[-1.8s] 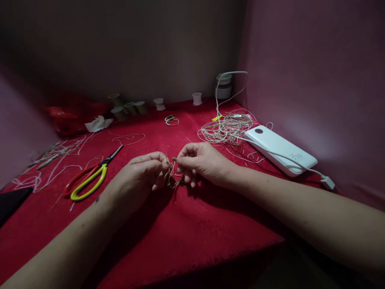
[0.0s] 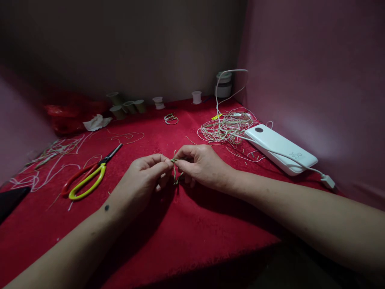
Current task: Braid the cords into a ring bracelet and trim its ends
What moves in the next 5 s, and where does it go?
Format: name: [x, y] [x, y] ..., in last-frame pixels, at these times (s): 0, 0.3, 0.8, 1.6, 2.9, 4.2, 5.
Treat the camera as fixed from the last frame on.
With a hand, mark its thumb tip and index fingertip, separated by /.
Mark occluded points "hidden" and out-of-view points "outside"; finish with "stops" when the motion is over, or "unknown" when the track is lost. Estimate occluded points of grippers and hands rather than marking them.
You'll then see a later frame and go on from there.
green and white braided cord: [175, 170] [176, 171] [180, 174] [177, 177] [174, 167] [176, 174] [169, 154]
left hand: [175, 165]/[168, 177] [176, 163]/[169, 177] [180, 163]/[176, 167] [177, 159]/[174, 168] [178, 172]/[178, 174] [170, 162]/[168, 166] [158, 153]/[159, 152]
right hand: [178, 163]/[174, 167] [178, 163]/[175, 167] [182, 166]/[178, 172] [172, 169]/[179, 177] [176, 160]/[174, 160] [184, 152]/[177, 152] [179, 161]/[178, 164]

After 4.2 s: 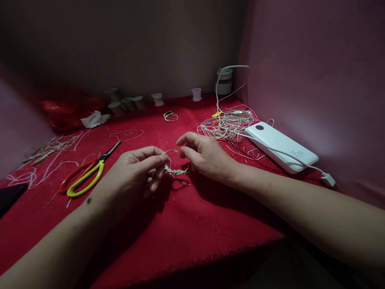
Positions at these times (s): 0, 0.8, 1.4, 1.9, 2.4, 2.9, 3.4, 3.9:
green and white braided cord: [175, 171] [168, 151] [166, 149] [168, 150] [169, 154] [168, 156] stops
left hand: [170, 159]/[167, 163] [157, 150]/[158, 149] [151, 150]/[150, 149] [152, 151]/[151, 152] [155, 153]/[153, 154] [155, 152]/[154, 152] [154, 153]/[153, 151] [158, 155]/[158, 154]
right hand: [184, 149]/[176, 149] [178, 158]/[178, 162] [180, 158]/[178, 153] [189, 153]/[181, 154] [186, 150]/[179, 153] [182, 157]/[175, 158] stops

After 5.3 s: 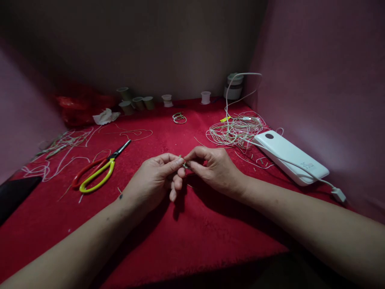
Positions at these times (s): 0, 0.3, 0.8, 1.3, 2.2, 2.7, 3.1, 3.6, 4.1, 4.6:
left hand: [184, 162]/[183, 167] [186, 161]/[184, 167] [190, 167]/[188, 172] [187, 166]/[186, 171] [187, 162]/[185, 166] [185, 163]/[185, 166] [183, 161]/[182, 162] [185, 161]/[184, 164] [186, 162]/[185, 163] [186, 164]/[185, 167]
right hand: [191, 161]/[184, 163] [191, 161]/[186, 164] [190, 161]/[186, 164] [188, 163]/[183, 166] [189, 164]/[186, 164] [191, 163]/[185, 163] [187, 162]/[187, 159] [184, 163]/[189, 160] [181, 168]/[188, 170] [182, 167]/[188, 167]

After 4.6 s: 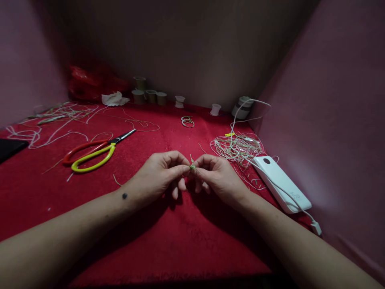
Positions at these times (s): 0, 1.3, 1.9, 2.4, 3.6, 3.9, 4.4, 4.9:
green and white braided cord: [192, 169] [190, 169] [189, 171] [187, 176] stops
left hand: [192, 167]/[190, 170] [189, 170]/[189, 168] [191, 163]/[187, 175] [192, 167]/[186, 177] [189, 173]/[191, 170] [188, 172]/[189, 178] [186, 175]/[185, 178] [185, 174]/[184, 176]
right hand: [188, 170]/[193, 171] [186, 169]/[191, 173] [185, 172]/[190, 175] [185, 176]/[187, 179] [188, 172]/[193, 174] stops

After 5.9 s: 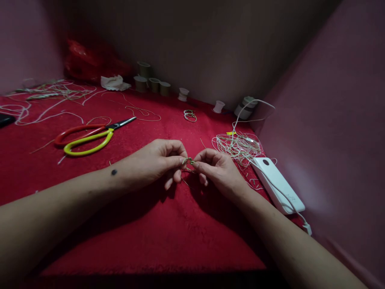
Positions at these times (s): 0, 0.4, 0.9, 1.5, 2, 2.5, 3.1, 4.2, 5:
green and white braided cord: [189, 164] [189, 166] [189, 166] [189, 167] [189, 166] [188, 172] [190, 166] stops
left hand: [188, 162]/[185, 164] [188, 164]/[185, 166] [188, 163]/[186, 167] [183, 165]/[183, 172] [185, 164]/[186, 170] [186, 167]/[187, 174] [186, 161]/[185, 167] [188, 160]/[185, 168] [187, 163]/[188, 167]
right hand: [190, 164]/[195, 166] [190, 166]/[190, 171] [193, 163]/[197, 170] [189, 164]/[194, 172] [188, 165]/[186, 162] [189, 172]/[185, 175] [190, 167]/[190, 162] [191, 165]/[191, 161] [190, 168]/[191, 153]

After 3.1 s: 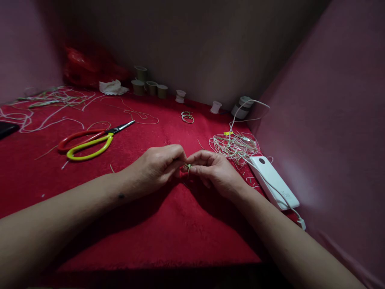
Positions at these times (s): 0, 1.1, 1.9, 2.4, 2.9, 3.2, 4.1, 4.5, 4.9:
left hand: [183, 162]/[182, 168] [185, 162]/[183, 170] [185, 164]/[186, 168] [184, 166]/[186, 171] [179, 170]/[183, 176] [182, 169]/[186, 171] [185, 168]/[186, 169] stops
right hand: [187, 169]/[187, 164] [188, 167]/[188, 163] [187, 170]/[188, 155] [186, 171]/[188, 155] [183, 174]/[189, 167] [187, 171]/[184, 170] [187, 170]/[183, 171] [183, 176]/[186, 172] [188, 175]/[188, 170]

